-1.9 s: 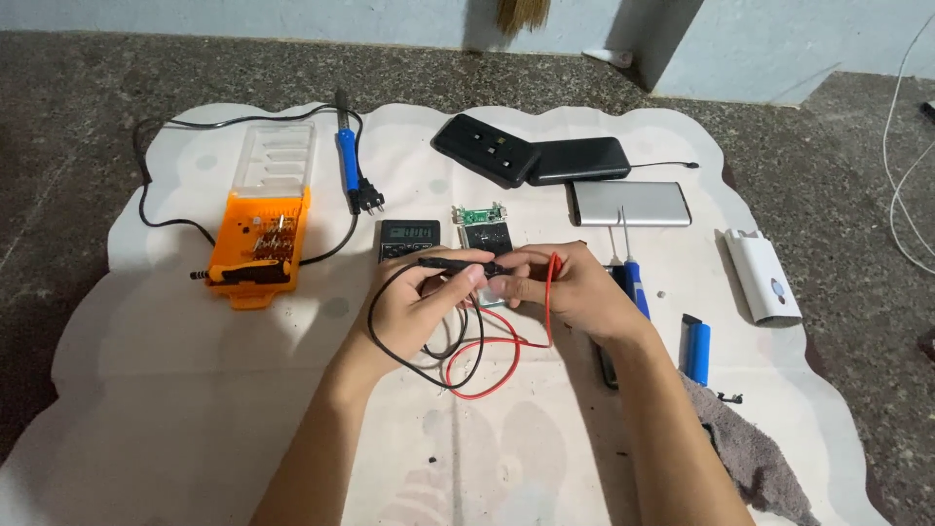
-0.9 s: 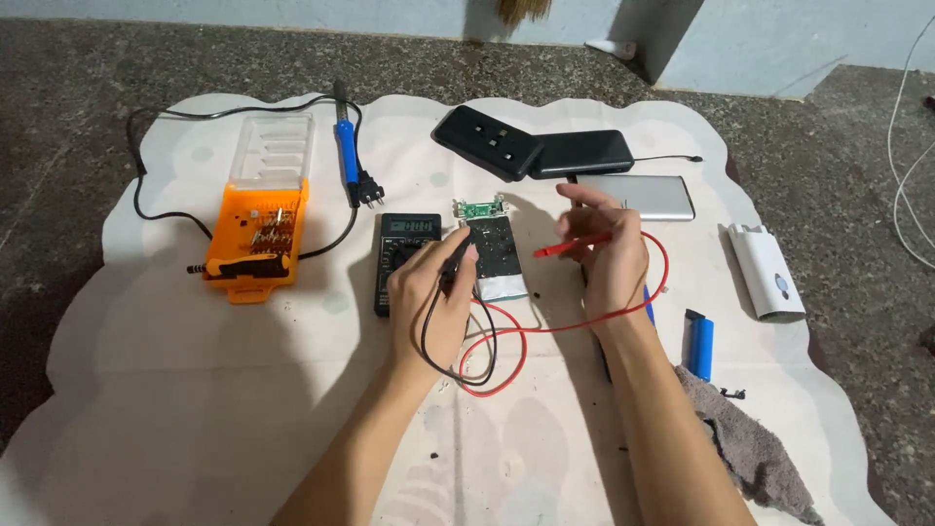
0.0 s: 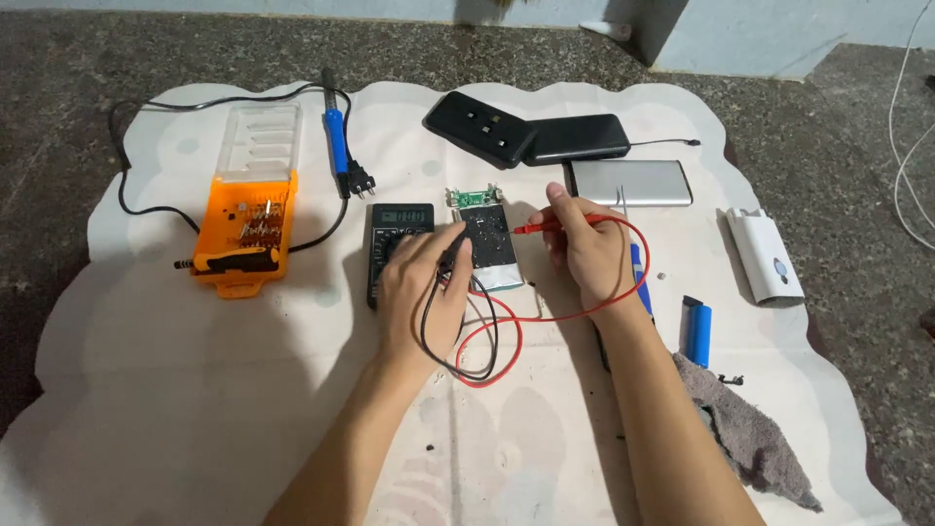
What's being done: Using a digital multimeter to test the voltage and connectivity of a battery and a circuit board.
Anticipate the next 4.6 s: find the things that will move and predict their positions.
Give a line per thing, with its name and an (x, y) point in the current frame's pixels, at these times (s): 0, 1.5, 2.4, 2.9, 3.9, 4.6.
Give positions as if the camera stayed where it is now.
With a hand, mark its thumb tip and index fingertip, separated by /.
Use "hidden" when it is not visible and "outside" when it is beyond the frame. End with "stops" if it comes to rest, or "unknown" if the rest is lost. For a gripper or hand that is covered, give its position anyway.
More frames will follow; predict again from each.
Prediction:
black multimeter probe: (453, 250) (463, 268) (462, 264) stops
red multimeter probe: (555, 225) (567, 253) (564, 281) (561, 277) stops
left hand: (470, 239)/(469, 224) (483, 262)/(486, 256) (483, 251)/(487, 257) stops
right hand: (552, 184)/(533, 220) (542, 246)/(543, 256) (530, 264)/(528, 269) (522, 262)/(521, 271) (528, 257)/(526, 264) (532, 256)/(528, 260)

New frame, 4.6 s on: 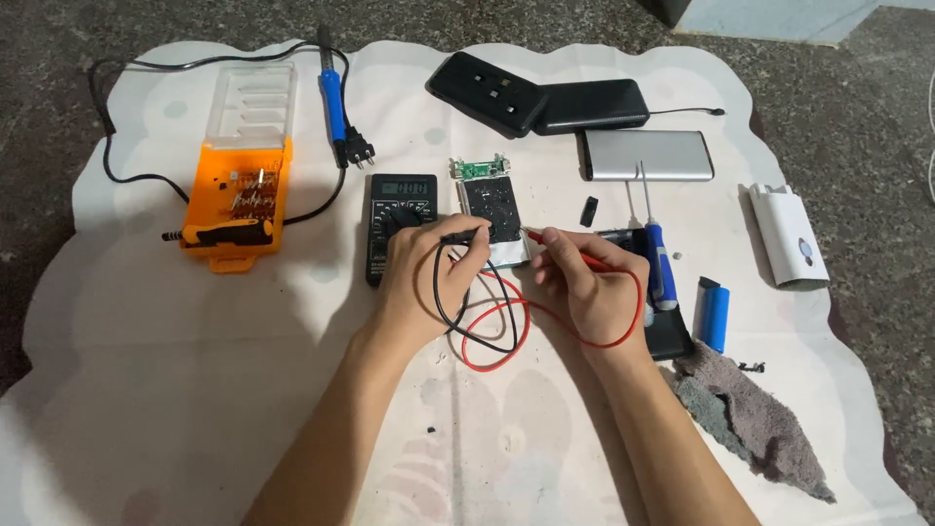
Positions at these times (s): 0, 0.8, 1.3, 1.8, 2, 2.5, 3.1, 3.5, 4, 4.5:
red multimeter probe: (568, 253) (565, 250) (560, 245) (558, 240) (560, 236) (556, 233) (559, 228) (556, 230) (555, 219) (550, 221)
right hand: (541, 233)/(537, 237) (538, 230)/(533, 232) (542, 225)/(534, 224) (538, 221)/(530, 220) (541, 218)/(533, 216) (531, 214)/(525, 212) (541, 213)/(535, 205) (539, 212)/(537, 201) (535, 205)/(530, 198) (532, 203)/(527, 198)

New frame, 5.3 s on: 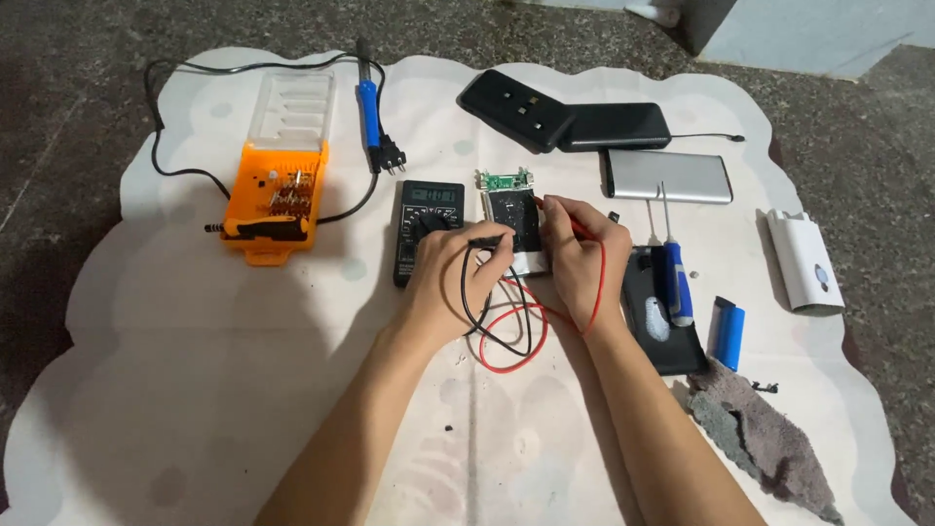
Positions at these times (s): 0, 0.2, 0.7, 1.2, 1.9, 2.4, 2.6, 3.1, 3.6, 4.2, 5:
red multimeter probe: (567, 221) (567, 219) (566, 223) (566, 226) (567, 229) (565, 232) (559, 238) (562, 243) (571, 241) (555, 251) (560, 259)
right hand: (549, 205)/(544, 199) (554, 203)/(547, 198) (552, 208)/(547, 203) (548, 211)/(544, 205) (547, 214)/(544, 206) (551, 219)/(546, 212) (536, 222)/(534, 216) (545, 226)/(542, 220) (549, 226)/(548, 220) (541, 235)/(540, 230) (544, 238)/(541, 236)

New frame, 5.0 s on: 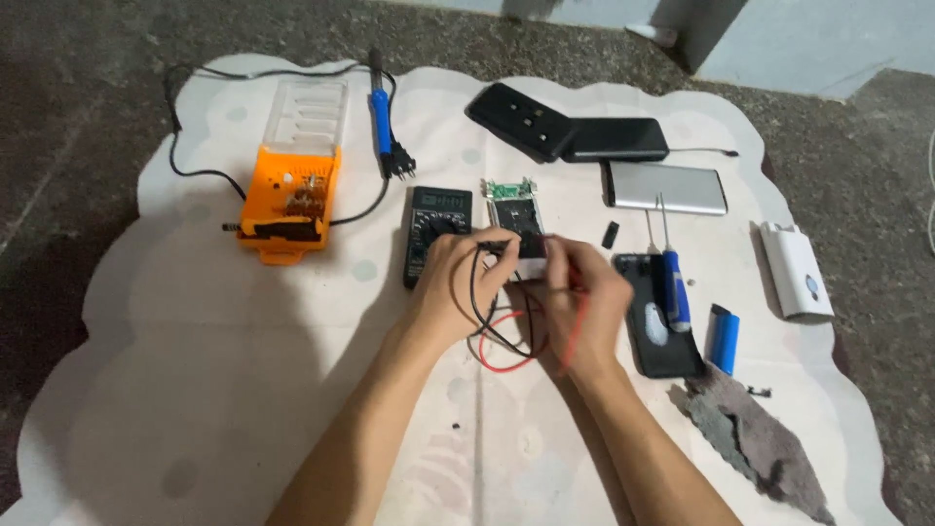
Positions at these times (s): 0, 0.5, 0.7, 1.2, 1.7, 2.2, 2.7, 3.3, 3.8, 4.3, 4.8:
black multimeter probe: (495, 245) (496, 244) (497, 244) (498, 249) (497, 245) (496, 240) (498, 245) (496, 243) (478, 226) (471, 213) (480, 220)
red multimeter probe: (565, 266) (566, 259) (575, 259) (584, 262) (586, 262) (590, 260) (573, 269) (588, 257) (592, 236) (593, 226) (583, 191)
left hand: (518, 242)/(519, 257) (518, 238)/(520, 255) (517, 239)/(520, 255) (519, 239)/(521, 251) (516, 238)/(519, 252) (517, 239)/(519, 252) (518, 237)/(520, 253) (519, 237)/(522, 244) (501, 221)/(509, 217) (499, 212)/(494, 220) (499, 208)/(499, 197)
right hand: (551, 245)/(547, 243) (551, 243)/(546, 240) (563, 241)/(556, 239) (566, 241)/(561, 242) (567, 243)/(559, 248) (573, 240)/(563, 247) (563, 250)/(552, 258) (576, 240)/(566, 247) (587, 213)/(571, 234) (595, 198)/(567, 225) (572, 170)/(561, 184)

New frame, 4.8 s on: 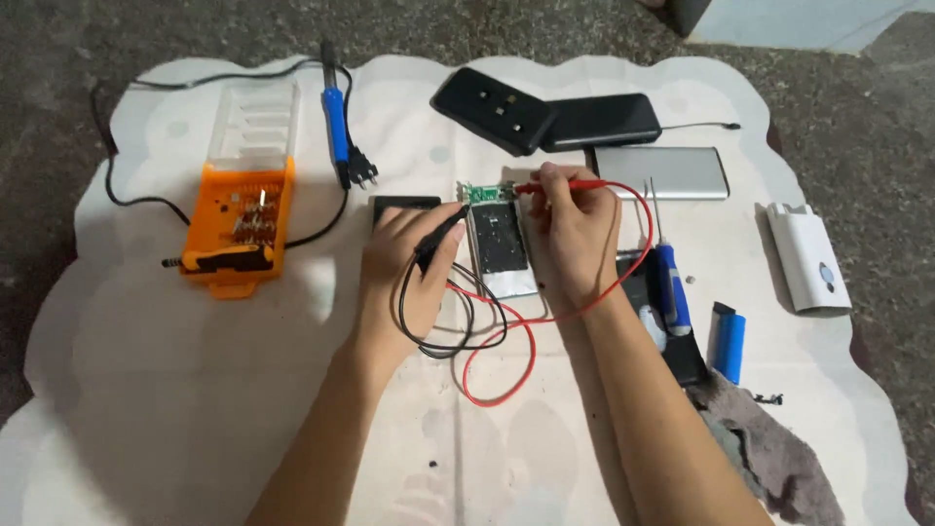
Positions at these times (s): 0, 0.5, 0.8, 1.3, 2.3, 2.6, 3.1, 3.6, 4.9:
black multimeter probe: (438, 235) (478, 205) (483, 208) (510, 227) (490, 216) stops
left hand: (457, 222)/(460, 205) (496, 198)/(493, 184) (496, 203)/(495, 189) (502, 238)/(499, 198) (494, 203)/(484, 193) (494, 210)/(485, 197) stops
right hand: (544, 162)/(534, 179) (542, 166)/(528, 185) (544, 166)/(529, 182) (533, 167)/(523, 186) (534, 168)/(527, 187) (525, 169)/(517, 176) stops

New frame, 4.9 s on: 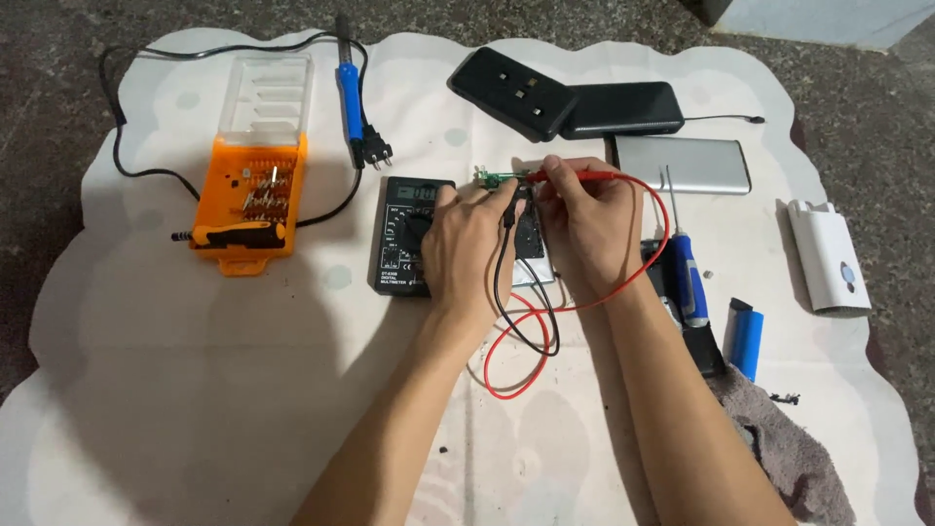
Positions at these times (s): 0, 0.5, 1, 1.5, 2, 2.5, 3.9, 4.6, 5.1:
black multimeter probe: (513, 206) (512, 207) (511, 206) (511, 206) (510, 206) (505, 201) (406, 154) (420, 153) (428, 146)
black digital multimeter: (416, 235) (416, 235) (416, 235) (416, 235) (416, 235) (416, 235) (419, 235) (449, 249) (453, 247)
left hand: (521, 197)/(514, 182) (522, 197)/(514, 183) (521, 198)/(514, 180) (521, 198)/(512, 182) (519, 195)/(509, 181) (517, 184)/(506, 180) (438, 139)/(436, 158) (444, 136)/(445, 156) (458, 141)/(463, 143)

